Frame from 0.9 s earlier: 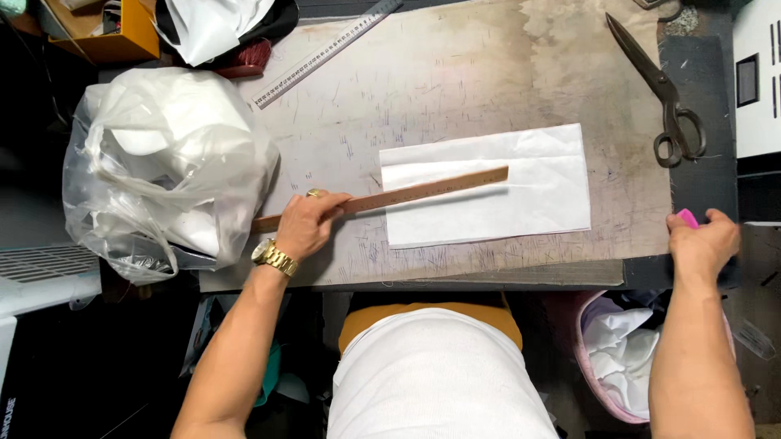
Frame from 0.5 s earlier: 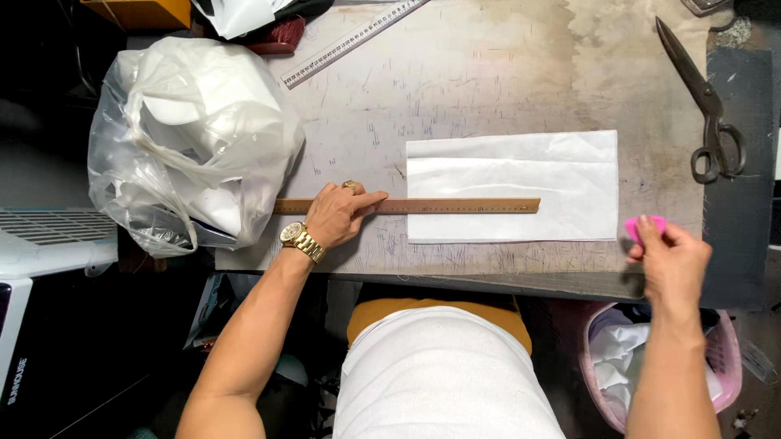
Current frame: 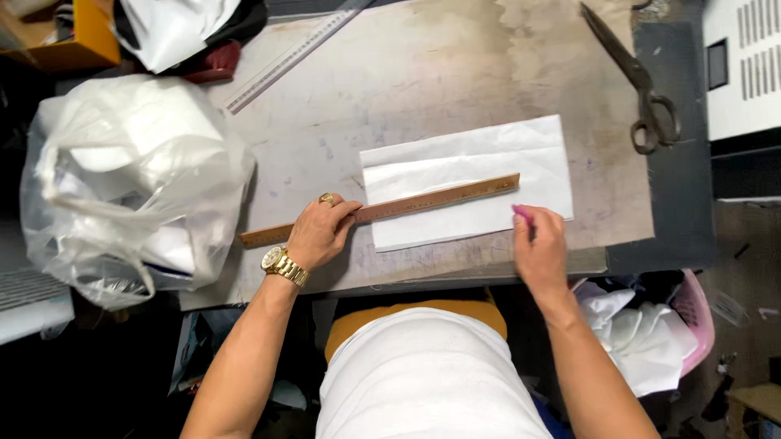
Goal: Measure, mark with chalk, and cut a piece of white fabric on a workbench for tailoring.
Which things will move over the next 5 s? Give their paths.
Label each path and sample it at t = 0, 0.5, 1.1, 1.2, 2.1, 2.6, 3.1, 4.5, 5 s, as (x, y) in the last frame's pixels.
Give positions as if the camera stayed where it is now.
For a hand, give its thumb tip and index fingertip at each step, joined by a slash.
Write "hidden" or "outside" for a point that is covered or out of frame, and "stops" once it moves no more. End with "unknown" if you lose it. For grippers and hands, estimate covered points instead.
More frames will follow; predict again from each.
wooden ruler: (381, 211) (435, 193) (440, 191) (439, 193) (386, 221) (364, 223) (366, 224) (470, 144) (489, 161)
pink tailor's chalk: (522, 215) (519, 223) (522, 220) (521, 222) (519, 221) (519, 223) (529, 217) (546, 184) (593, 149)
left hand: (353, 219)/(362, 211) (405, 199)/(406, 196) (407, 196)/(405, 193) (406, 198)/(406, 195) (346, 222)/(358, 215) (332, 230)/(338, 217) (332, 229)/(340, 218) (480, 202)/(469, 192) (489, 210)/(482, 203)
right hand: (516, 216)/(516, 212) (516, 223)/(516, 225) (518, 222)/(516, 218) (518, 224)/(515, 219) (514, 224)/(513, 221) (515, 224)/(514, 221) (525, 219)/(528, 220) (547, 188)/(545, 188) (596, 149)/(594, 151)

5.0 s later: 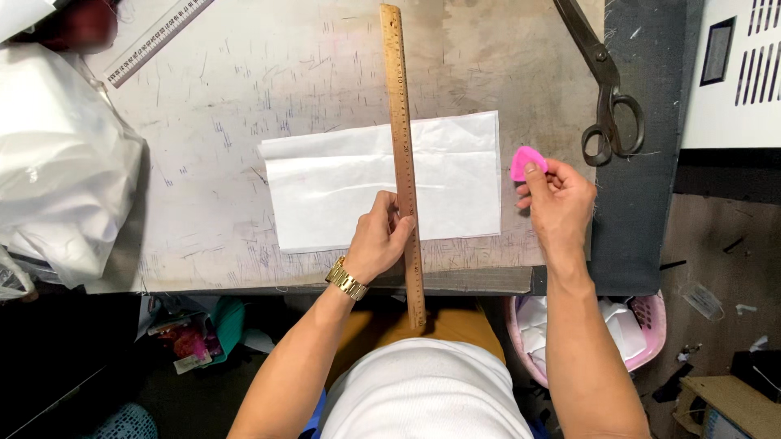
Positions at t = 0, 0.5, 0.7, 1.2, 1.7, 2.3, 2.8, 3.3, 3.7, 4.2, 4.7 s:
wooden ruler: (404, 168) (404, 164) (405, 167) (405, 160) (300, 142) (209, 161) stops
pink tailor's chalk: (527, 163) (441, 146) (431, 134) (424, 167) (566, 214) stops
large tailor's scissors: (604, 71) (604, 71) (604, 71) (604, 71) (604, 71) (555, 187) (445, 324) (427, 290) (425, 273) (426, 251) (424, 230)
left hand: (406, 220)/(401, 210) (407, 219)/(403, 208) (406, 219)/(402, 209) (409, 216)/(401, 208) (283, 206)/(281, 185) (333, 186)/(327, 170) (368, 200)/(372, 172) (366, 198)/(370, 171) (367, 198)/(371, 171) (372, 197)/(375, 168) (373, 196)/(375, 166)
right hand: (527, 165)/(529, 164) (441, 147)/(445, 141) (431, 134)/(434, 126) (420, 176)/(424, 182) (587, 195)/(604, 217) (533, 227)/(534, 236) (448, 378)/(439, 364) (414, 341)/(417, 324) (413, 325)/(415, 306) (406, 292)/(416, 289) (403, 273)/(414, 273)

